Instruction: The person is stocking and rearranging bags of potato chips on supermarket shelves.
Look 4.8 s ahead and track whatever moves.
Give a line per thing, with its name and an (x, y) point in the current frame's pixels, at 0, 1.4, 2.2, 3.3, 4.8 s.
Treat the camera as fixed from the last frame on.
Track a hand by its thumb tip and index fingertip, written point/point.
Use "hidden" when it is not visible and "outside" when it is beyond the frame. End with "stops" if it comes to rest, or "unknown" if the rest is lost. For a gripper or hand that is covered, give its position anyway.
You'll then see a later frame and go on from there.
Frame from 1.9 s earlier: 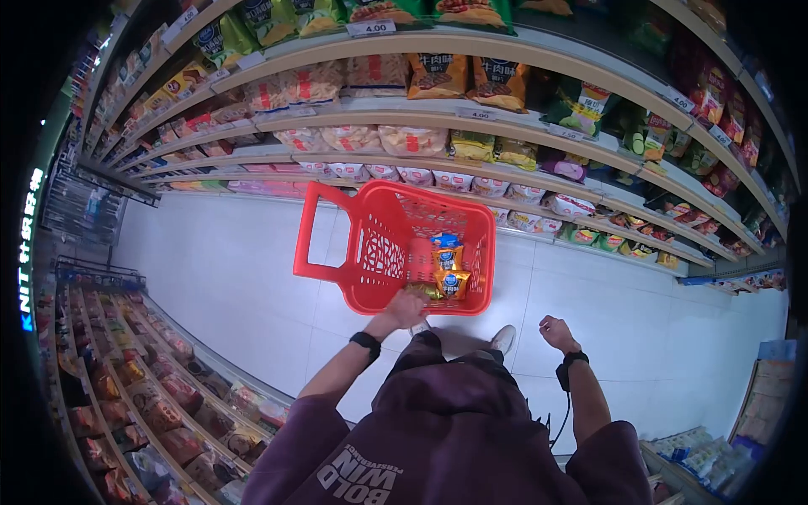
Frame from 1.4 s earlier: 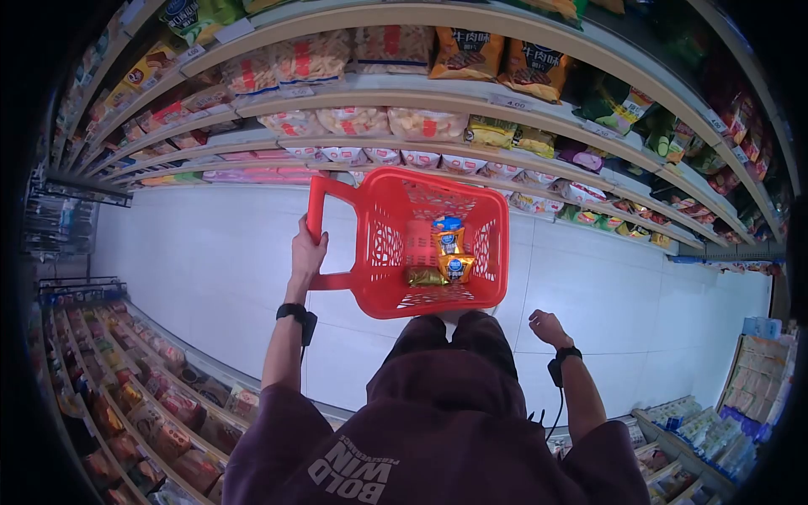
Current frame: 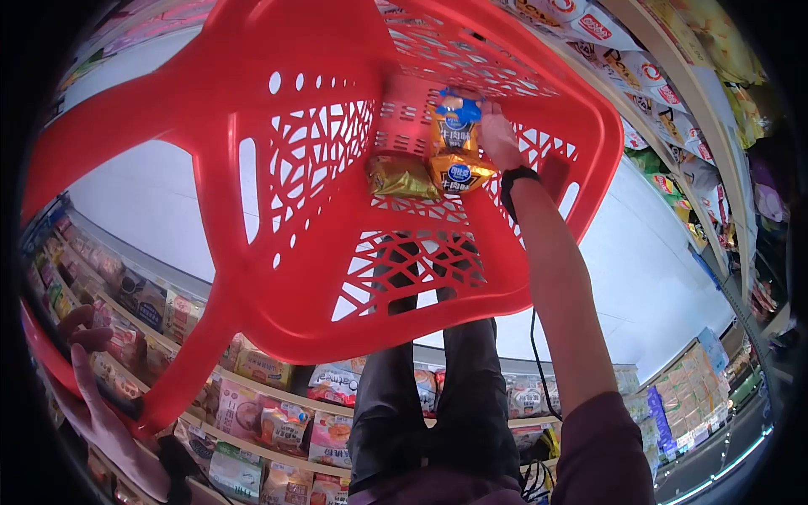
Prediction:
blue Lay's chip bag: (460, 110) (432, 449) outside hidden hidden
left hand: (72, 345)/(59, 310) (89, 364)/(55, 333) (308, 483)/(313, 441) unknown
right hand: (481, 126)/(482, 104) (484, 428)/(485, 408) outside unknown

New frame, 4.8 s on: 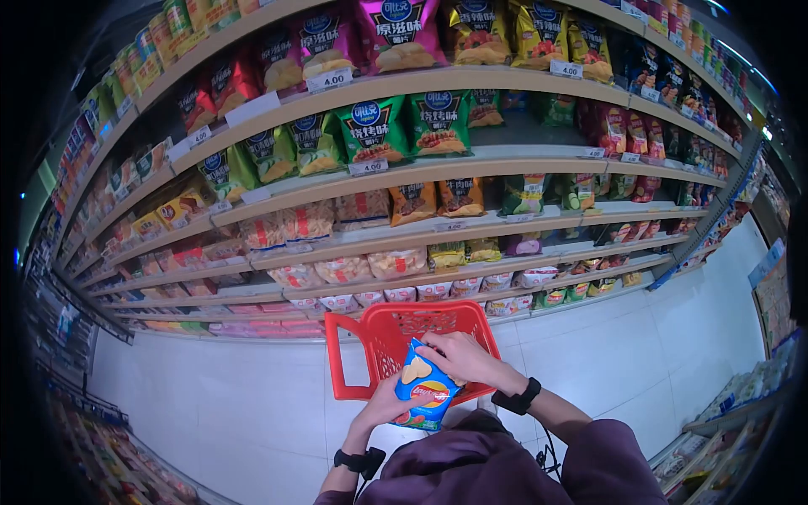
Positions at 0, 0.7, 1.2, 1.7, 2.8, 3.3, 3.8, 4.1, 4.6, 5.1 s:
blue Lay's chip bag: (425, 388) (424, 392) (424, 388) (400, 365) (401, 365) (387, 354) (412, 336) (410, 342) (395, 340) (416, 346)
left hand: (431, 399)/(421, 377) (427, 405)/(423, 383) (428, 399)/(421, 379) (402, 368)/(396, 359) (404, 366)/(397, 357) (404, 372)/(384, 355) (404, 374)/(401, 354) (397, 361)/(377, 342) (407, 368)/(386, 351) (424, 394)/(401, 355)
right hand: (422, 349)/(426, 347) (425, 350)/(423, 349) (432, 340)/(440, 342) (411, 367)/(412, 347) (412, 353)/(414, 339) (411, 366)/(420, 336) (406, 361)/(422, 333) (416, 351)/(420, 331) (407, 359)/(415, 335) (417, 334)/(425, 317)

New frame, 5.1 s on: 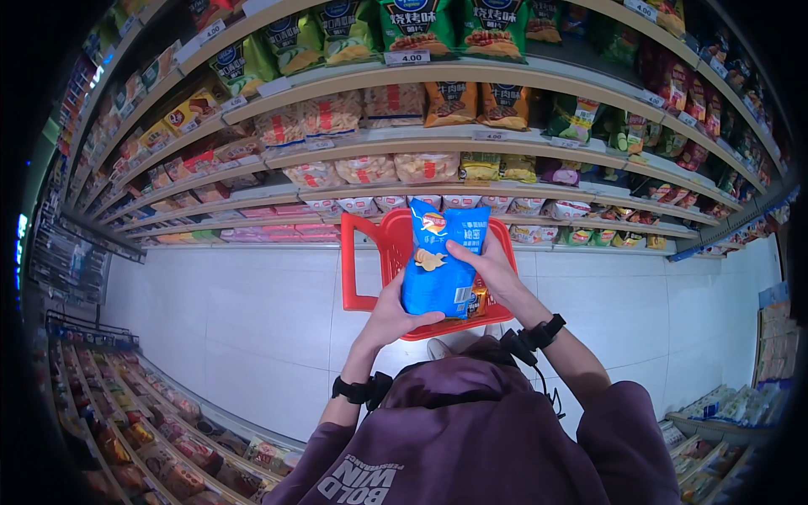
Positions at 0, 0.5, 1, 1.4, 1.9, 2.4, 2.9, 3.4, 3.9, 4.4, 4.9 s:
blue Lay's chip bag: (443, 259) (445, 273) (436, 303) (414, 284) (424, 295) (454, 290) (546, 308) (611, 329) (638, 332) (684, 290) (718, 252)
left hand: (445, 316)/(424, 267) (442, 300)/(428, 267) (413, 262)/(426, 270) (386, 257)/(395, 256) (428, 300)/(426, 290) unknown
right hand: (448, 245)/(457, 226) (445, 255)/(454, 236) (451, 248)/(454, 236) (419, 312)/(423, 279) (427, 313)/(427, 296) (453, 308)/(452, 293) (555, 325)/(544, 310) (625, 341)/(613, 330) (649, 341)/(636, 333) (691, 294)/(682, 292) (721, 263)/(725, 264)

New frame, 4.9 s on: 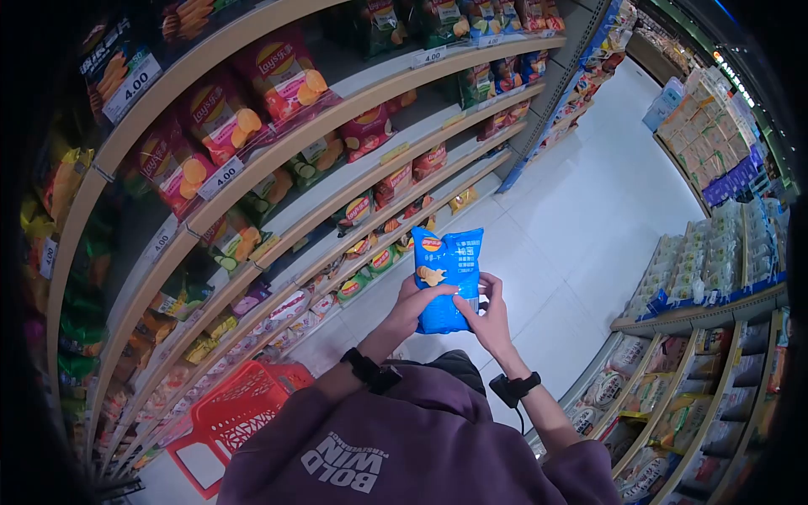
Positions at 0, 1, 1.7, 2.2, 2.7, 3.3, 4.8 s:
blue Lay's chip bag: (447, 278) (514, 233) (551, 229) (550, 207) (573, 110) (545, 71) (530, 117)
left hand: (452, 288)/(446, 273) (528, 232)/(510, 231) unknown
right hand: (456, 300)/(480, 276) (526, 233)/(521, 229) (562, 271)/(550, 260) (567, 244)/(551, 233) (579, 118)/(573, 114) (559, 71)/(547, 70) (541, 123)/(529, 105)

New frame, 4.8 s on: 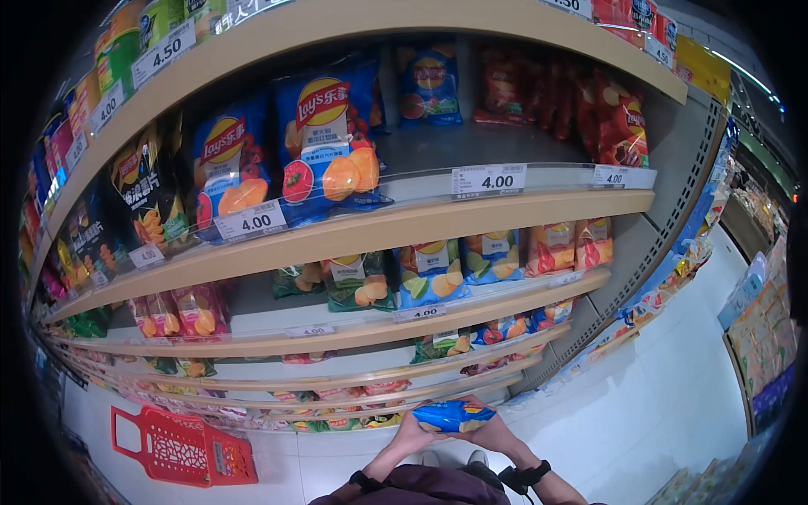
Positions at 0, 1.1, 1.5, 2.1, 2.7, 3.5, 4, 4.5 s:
blue Lay's chip bag: (452, 415) (469, 377) (479, 392) (463, 406) (582, 175) (467, 89) (476, 99) (467, 98)
left hand: (450, 435)/(443, 406) (455, 387)/(458, 379) (463, 395)/(465, 393) (456, 430)/(450, 411) (446, 399)/(449, 394) (444, 144)/(444, 116) (465, 73)/(458, 72) (479, 66)/(468, 67)
right hand: (449, 435)/(455, 404) (481, 382)/(495, 362) (493, 394)/(501, 379) (464, 432)/(471, 403) (605, 179)/(587, 172) (472, 66)/(463, 73) (476, 85)/(464, 71) (473, 109)/(472, 99)

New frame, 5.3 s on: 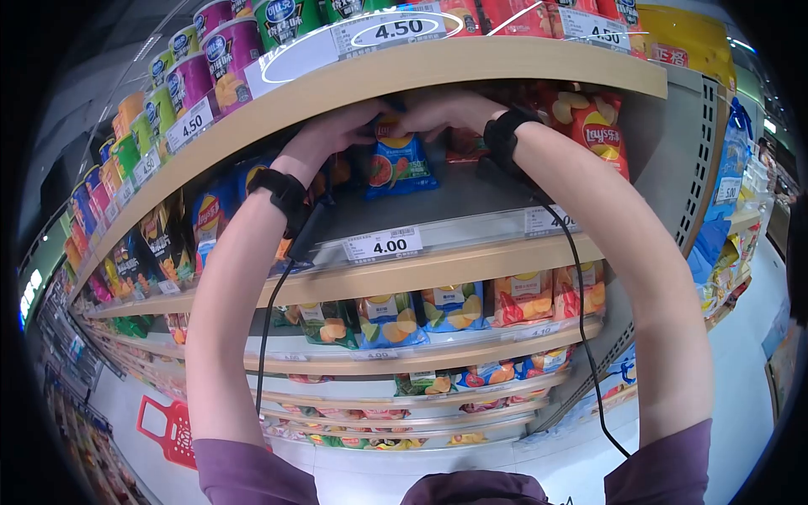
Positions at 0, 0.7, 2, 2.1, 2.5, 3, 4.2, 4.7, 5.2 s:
blue Lay's chip bag: (398, 154) (388, 151) (380, 148) (380, 151) (387, 152) (386, 159) (391, 147) stops
left hand: (392, 106)/(391, 106) (395, 159)/(403, 145) (364, 157)/(361, 148) (365, 169)/(357, 165) (379, 163)/(382, 134) (367, 172)/(355, 164) (384, 172)/(374, 158) (375, 147)/(374, 112) (375, 123)/(380, 96)
right hand: (387, 136)/(390, 114) (421, 175)/(415, 157) (407, 129)/(393, 118) (405, 134)/(390, 123) (402, 141)/(383, 132) (403, 143)/(379, 132) (419, 133)/(388, 111) (415, 92)/(396, 63) (418, 104)/(403, 76)

